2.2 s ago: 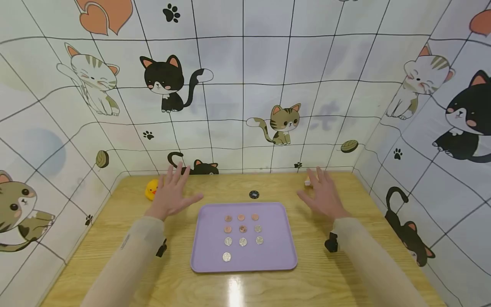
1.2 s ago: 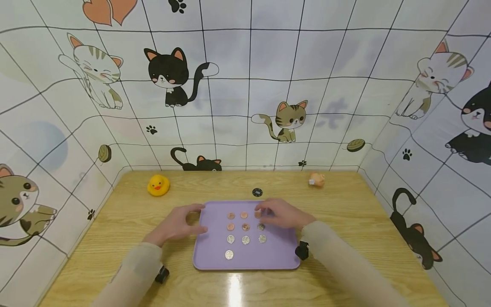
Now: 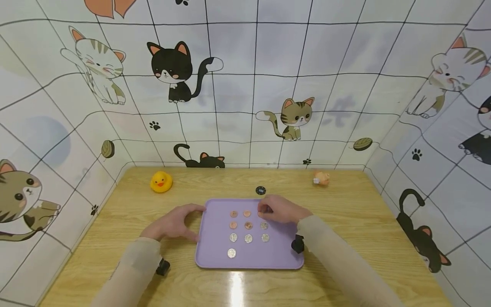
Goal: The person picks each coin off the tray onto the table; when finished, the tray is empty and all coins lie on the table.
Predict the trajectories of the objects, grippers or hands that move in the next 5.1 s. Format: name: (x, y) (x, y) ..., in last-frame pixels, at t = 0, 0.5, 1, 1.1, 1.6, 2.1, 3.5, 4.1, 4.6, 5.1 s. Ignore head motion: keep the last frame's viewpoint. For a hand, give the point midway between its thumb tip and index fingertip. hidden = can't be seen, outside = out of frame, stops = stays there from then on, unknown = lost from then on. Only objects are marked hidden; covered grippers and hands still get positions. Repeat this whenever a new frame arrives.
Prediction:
copper coin: (261, 213) (261, 214) (262, 214) (263, 214) (267, 216) (285, 212) (305, 211) stops
right hand: (263, 215) (265, 215) (265, 216) (265, 216) (270, 218) (288, 213) (306, 209) (304, 205) (284, 207) (263, 212)

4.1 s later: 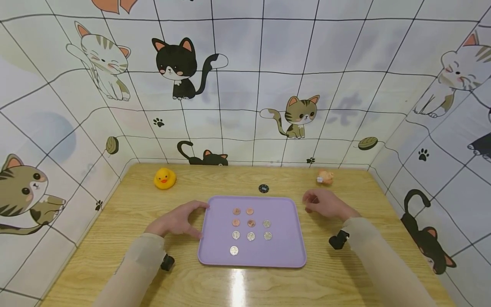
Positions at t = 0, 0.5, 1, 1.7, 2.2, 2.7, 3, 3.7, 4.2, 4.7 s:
copper coin: (250, 211) (250, 211) (250, 211) (250, 211) (249, 212) (249, 212) (249, 212) (250, 212) (261, 211) (281, 208)
right hand: (308, 204) (288, 206) (266, 211) (252, 211) (252, 213) (252, 214) (251, 213) (252, 214) (262, 212) (282, 208)

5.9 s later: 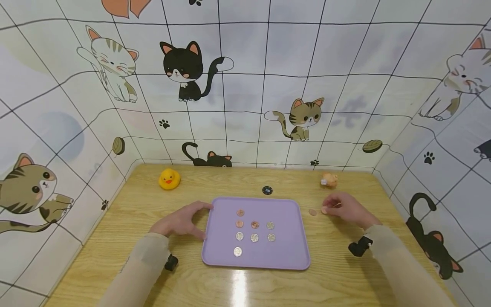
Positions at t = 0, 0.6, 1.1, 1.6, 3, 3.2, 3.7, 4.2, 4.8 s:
right hand: (326, 208) (325, 212) (324, 211) (305, 204) (243, 213) (241, 214) (242, 216) (244, 215) (247, 215)

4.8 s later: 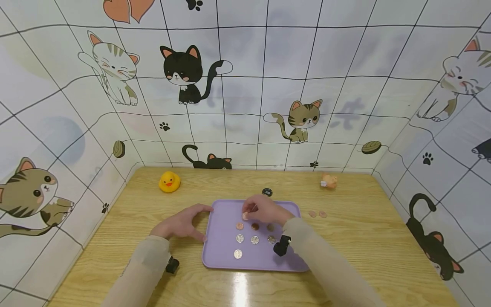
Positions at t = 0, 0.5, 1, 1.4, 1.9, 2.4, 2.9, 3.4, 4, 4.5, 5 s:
copper coin: (245, 216) (257, 214) (273, 212) (286, 210) (304, 209) (320, 210) (331, 213) stops
right hand: (247, 217) (258, 215) (274, 212) (288, 209) (307, 208) (322, 208) (331, 212) (334, 214) (335, 215) (333, 212) (308, 214)

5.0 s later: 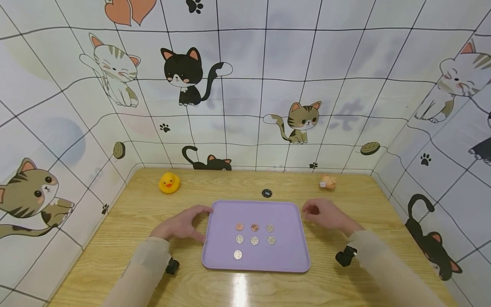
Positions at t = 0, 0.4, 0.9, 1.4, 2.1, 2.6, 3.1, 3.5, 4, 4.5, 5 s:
silver coin: (270, 228) (270, 228) (270, 228) (271, 227) (271, 227) (273, 228) (277, 227) (289, 223) (308, 220) (316, 225) (315, 226)
right hand: (307, 214) (289, 222) (276, 228) (273, 229) (274, 228) (275, 228) (280, 227) (292, 223) (311, 220) (319, 225) (319, 226)

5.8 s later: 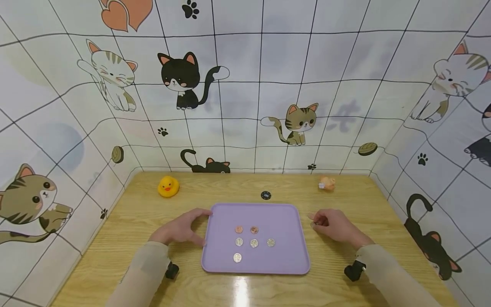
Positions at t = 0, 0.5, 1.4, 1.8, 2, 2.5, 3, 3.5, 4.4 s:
tarnished copper coin: (254, 229) (254, 229) (254, 229) (254, 229) (253, 230) (253, 230) (254, 230) (254, 229) (264, 230)
right hand: (317, 226) (312, 221) (270, 227) (258, 231) (256, 232) (256, 232) (257, 232) (256, 233) (266, 231)

